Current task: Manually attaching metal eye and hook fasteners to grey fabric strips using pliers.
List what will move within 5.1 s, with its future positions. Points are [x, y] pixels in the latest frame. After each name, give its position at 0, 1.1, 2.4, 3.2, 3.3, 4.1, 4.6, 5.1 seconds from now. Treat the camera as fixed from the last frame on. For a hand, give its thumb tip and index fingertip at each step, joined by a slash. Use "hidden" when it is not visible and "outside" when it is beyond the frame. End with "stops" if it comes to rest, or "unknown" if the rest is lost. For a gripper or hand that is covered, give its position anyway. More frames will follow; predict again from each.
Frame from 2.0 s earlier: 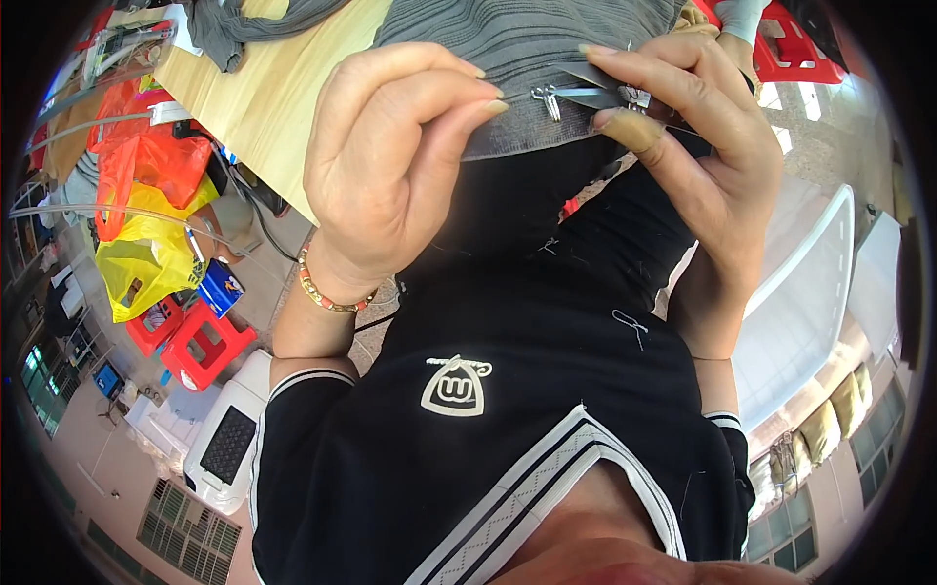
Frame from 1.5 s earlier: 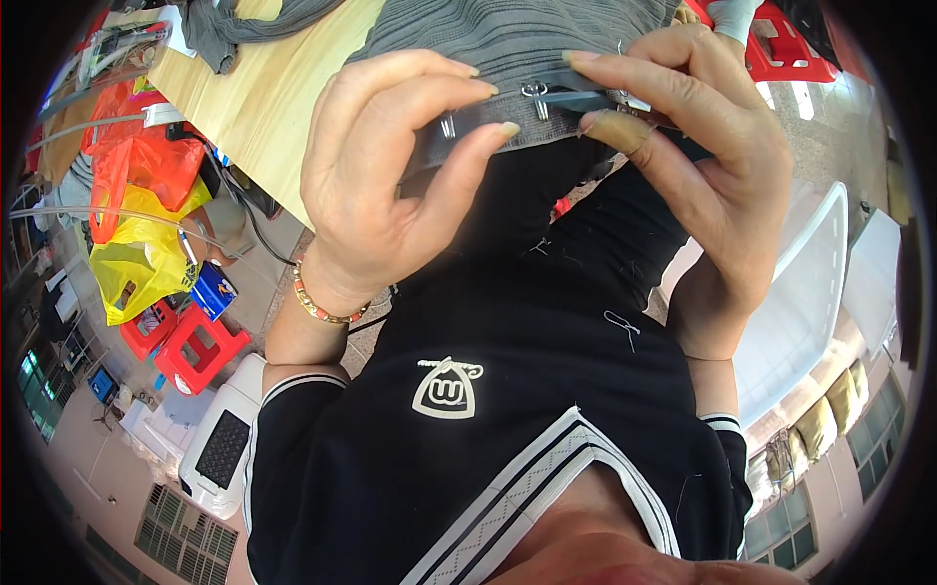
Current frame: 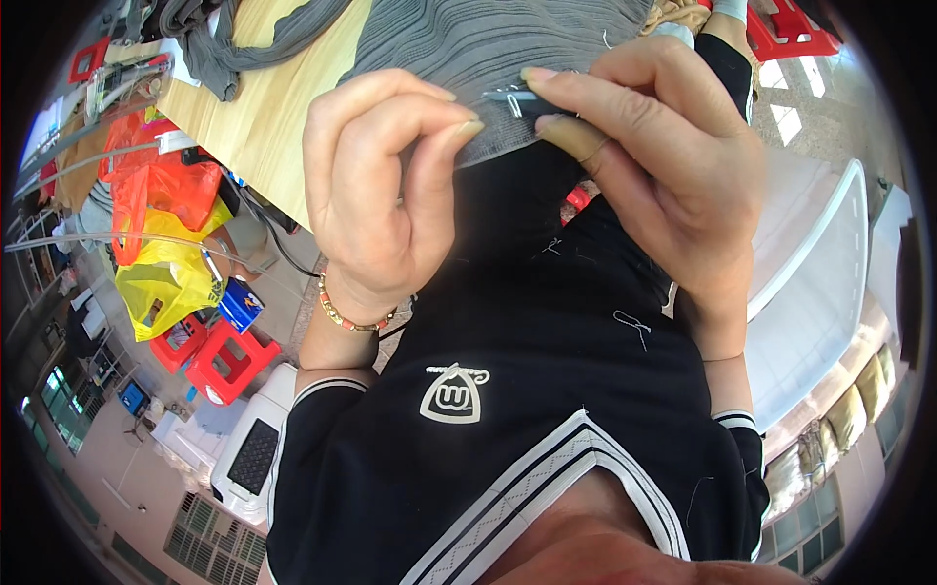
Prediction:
grey pleated fabric piece with metal hooks: [490, 51] [565, 14] [568, 11] [479, 115] [486, 115] [511, 108] [490, 117] [483, 113]
small metal thread snips: [564, 107] [635, 87] [664, 92] [618, 234] [626, 221] [654, 195] [584, 174] [563, 176]
left hand: [465, 120]/[459, 106] [520, 56]/[516, 51] [535, 105]/[523, 76] [346, 202]/[366, 179] [361, 207]/[374, 180] [474, 168]/[472, 157] [477, 196]/[472, 184] [492, 205]/[485, 193]
right hand: [567, 133]/[547, 71] [617, 106]/[612, 52] [615, 103]/[612, 57] [615, 203]/[591, 175] [603, 205]/[582, 175] [620, 196]/[611, 155] [573, 191]/[553, 132] [556, 194]/[535, 142]

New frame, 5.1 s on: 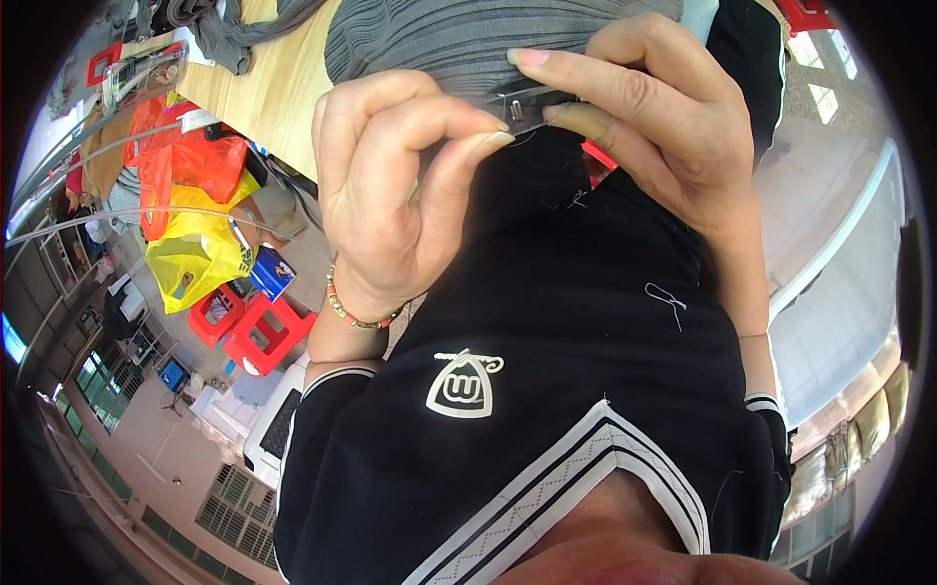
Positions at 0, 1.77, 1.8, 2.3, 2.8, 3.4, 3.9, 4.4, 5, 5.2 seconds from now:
grey pleated fabric piece with metal hooks: [468, 38] outside outside outside outside [492, 9] [524, 13] [499, 23] stops
small metal thread snips: [564, 97] [643, 77] [657, 77] [605, 74] [593, 72] [594, 75] [672, 55] [682, 57] [632, 72] [623, 66]
left hand: [491, 135]/[477, 118] [532, 77]/[528, 62] [526, 69]/[520, 56] [467, 26]/[467, 16] [450, 19]/[444, 11] [474, 80]/[470, 53] [516, 107]/[499, 45] [382, 110]/[404, 85] [418, 97]/[407, 46] [429, 96]/[429, 41]
right hand: [563, 122]/[520, 55] [618, 88]/[601, 15] [625, 93]/[620, 18] [602, 104]/[578, 24] [593, 107]/[563, 26] [592, 115]/[565, 32] [634, 72]/[633, 5] [653, 80]/[651, 11] [612, 104]/[596, 31] [608, 103]/[588, 19]

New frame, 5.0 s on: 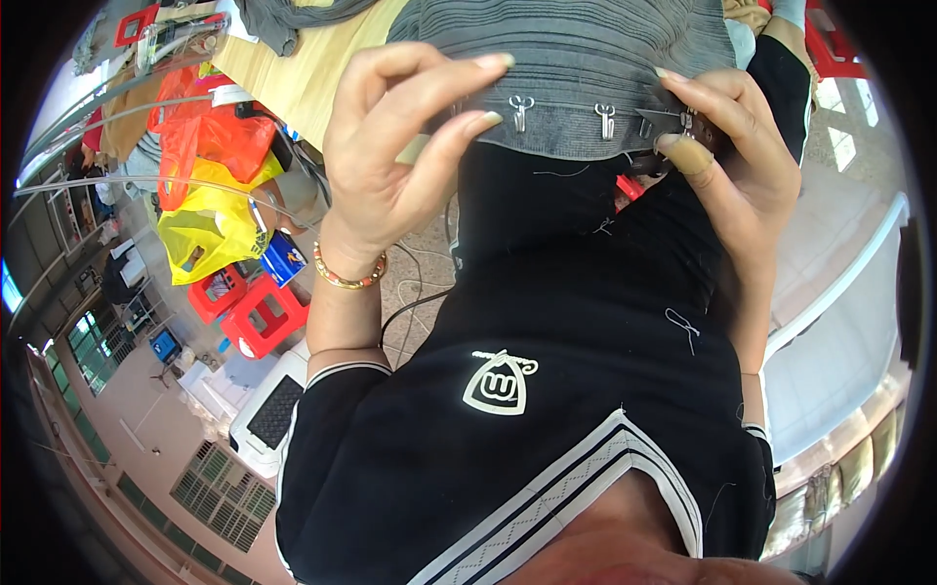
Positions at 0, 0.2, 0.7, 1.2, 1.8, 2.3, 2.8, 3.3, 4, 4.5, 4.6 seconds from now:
grey pleated fabric piece with metal hooks: [564, 56] [567, 58] [546, 46] [532, 51] [519, 49] [624, 55] [602, 51] [583, 40] [584, 50] [550, 61] [548, 62]
small metal thread snips: [681, 123] [676, 118] [639, 99] [598, 102] [590, 105] [720, 115] [681, 127] [657, 117] [702, 110] [715, 117] [713, 119]
left hand: [481, 112]/[484, 63] [492, 113]/[508, 64] [488, 101]/[504, 67] [485, 98]/[488, 81] [480, 102]/[471, 87] [554, 113]/[586, 61] [549, 85]/[567, 68] [534, 78]/[559, 59] [534, 134]/[527, 65] [426, 88]/[421, 77] [421, 81]/[419, 69]
right hand: [657, 148]/[657, 82] [656, 149]/[653, 70] [631, 136]/[598, 52] [605, 140]/[561, 68] [607, 136]/[605, 63] [696, 134]/[692, 64] [658, 147]/[647, 64] [667, 153]/[647, 77] [686, 135]/[680, 65] stops

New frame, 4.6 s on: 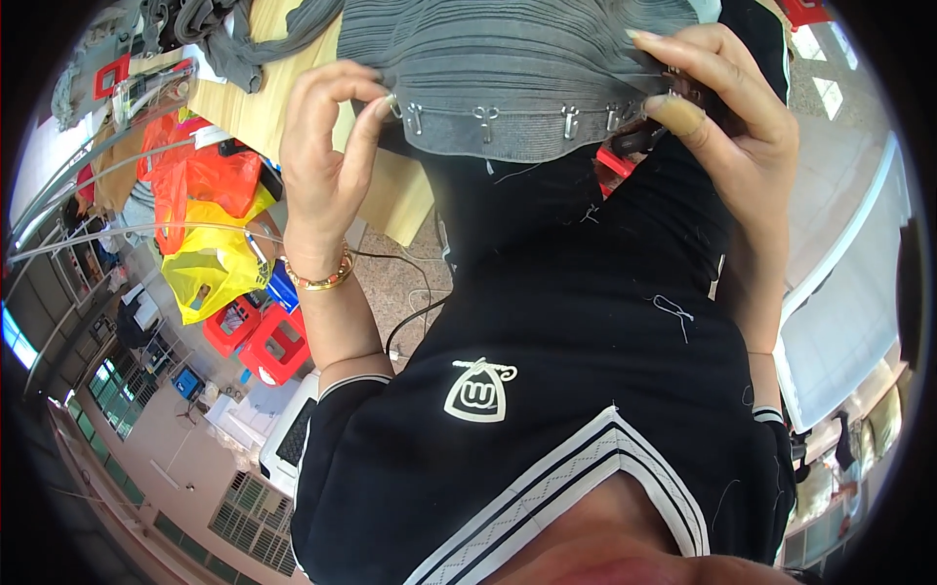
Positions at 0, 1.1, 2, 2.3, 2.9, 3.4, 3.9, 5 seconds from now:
grey pleated fabric piece with metal hooks: [498, 56] [482, 63] [465, 57] [510, 53] [522, 50] [520, 57] [506, 59] [505, 62]
small metal thread snips: [674, 82] [619, 96] [571, 86] [703, 66] [659, 117] [646, 123] [616, 125] [677, 35]
left hand: [377, 99]/[370, 88] [463, 119]/[454, 102] [470, 143]/[447, 125] [500, 132]/[463, 86] [497, 120]/[506, 106] [503, 136]/[516, 128] [528, 159]/[539, 147] [374, 94]/[368, 72]
right hand: [651, 106]/[631, 36] [617, 128]/[578, 54] [574, 110]/[577, 59] [656, 95]/[648, 1] [644, 150]/[631, 65] [631, 152]/[612, 68] [607, 152]/[588, 87] [583, 6]/outside

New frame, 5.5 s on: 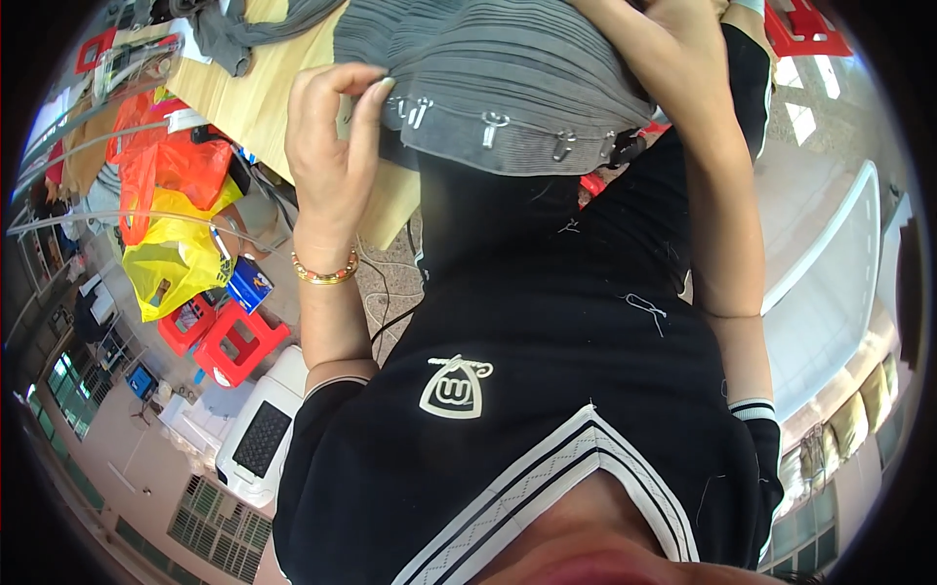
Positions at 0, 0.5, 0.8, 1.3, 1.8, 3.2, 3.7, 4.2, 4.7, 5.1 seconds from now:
grey pleated fabric piece with metal hooks: [505, 66] [534, 66] [523, 63] [515, 64] [510, 58] [542, 66] [558, 71] [548, 75] [568, 84] [568, 67]
small metal thread snips: [681, 79] [671, 82] [648, 93] [599, 125] [566, 121] [628, 154] [645, 148] [625, 160] [671, 152] [702, 149]
left hand: [380, 88]/[370, 77] [473, 132]/[476, 80] [492, 140]/[517, 99] [459, 108]/[465, 92] [459, 99]/[472, 85] [535, 147]/[533, 131] [548, 171]/[534, 149] [538, 172]/[548, 167] [548, 190]/[535, 174] [544, 142]/[583, 112]
right hand: outside [645, 97]/[656, 31] [620, 122]/[622, 57] [589, 153]/[570, 81] [586, 146]/[556, 72] [625, 184]/[624, 112] [639, 176]/[642, 114] [627, 187]/[627, 123] [681, 146]/[700, 96] [681, 167]/[693, 115]

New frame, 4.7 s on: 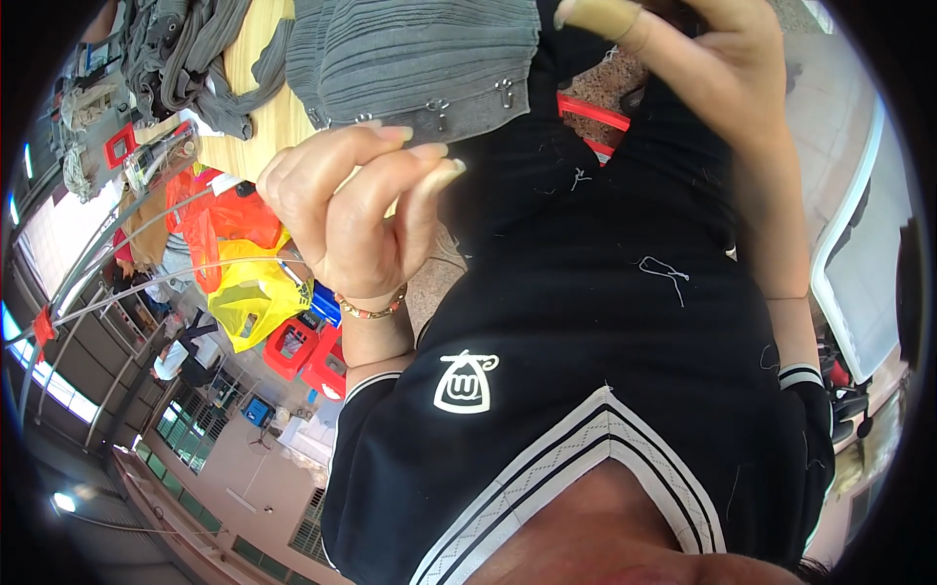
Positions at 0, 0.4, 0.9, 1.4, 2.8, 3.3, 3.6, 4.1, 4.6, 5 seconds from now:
grey pleated fabric piece with metal hooks: [422, 51] [438, 32] [431, 32] [429, 31] outside outside outside outside [393, 13] [413, 11]
small metal thread snips: [570, 55] [618, 34] [580, 87] [556, 96] outside hidden hidden hidden outside hidden
left hand: [461, 151]/[426, 144] [465, 106]/[467, 64] [465, 107]/[462, 94] [475, 102]/[466, 93] outside outside outside [313, 104]/[323, 67] [333, 116]/[325, 76] [329, 112]/[323, 72]
right hand: [578, 42]/outside [605, 66]/[581, 3] [585, 110]/[553, 46] [574, 113]/[546, 66] unknown

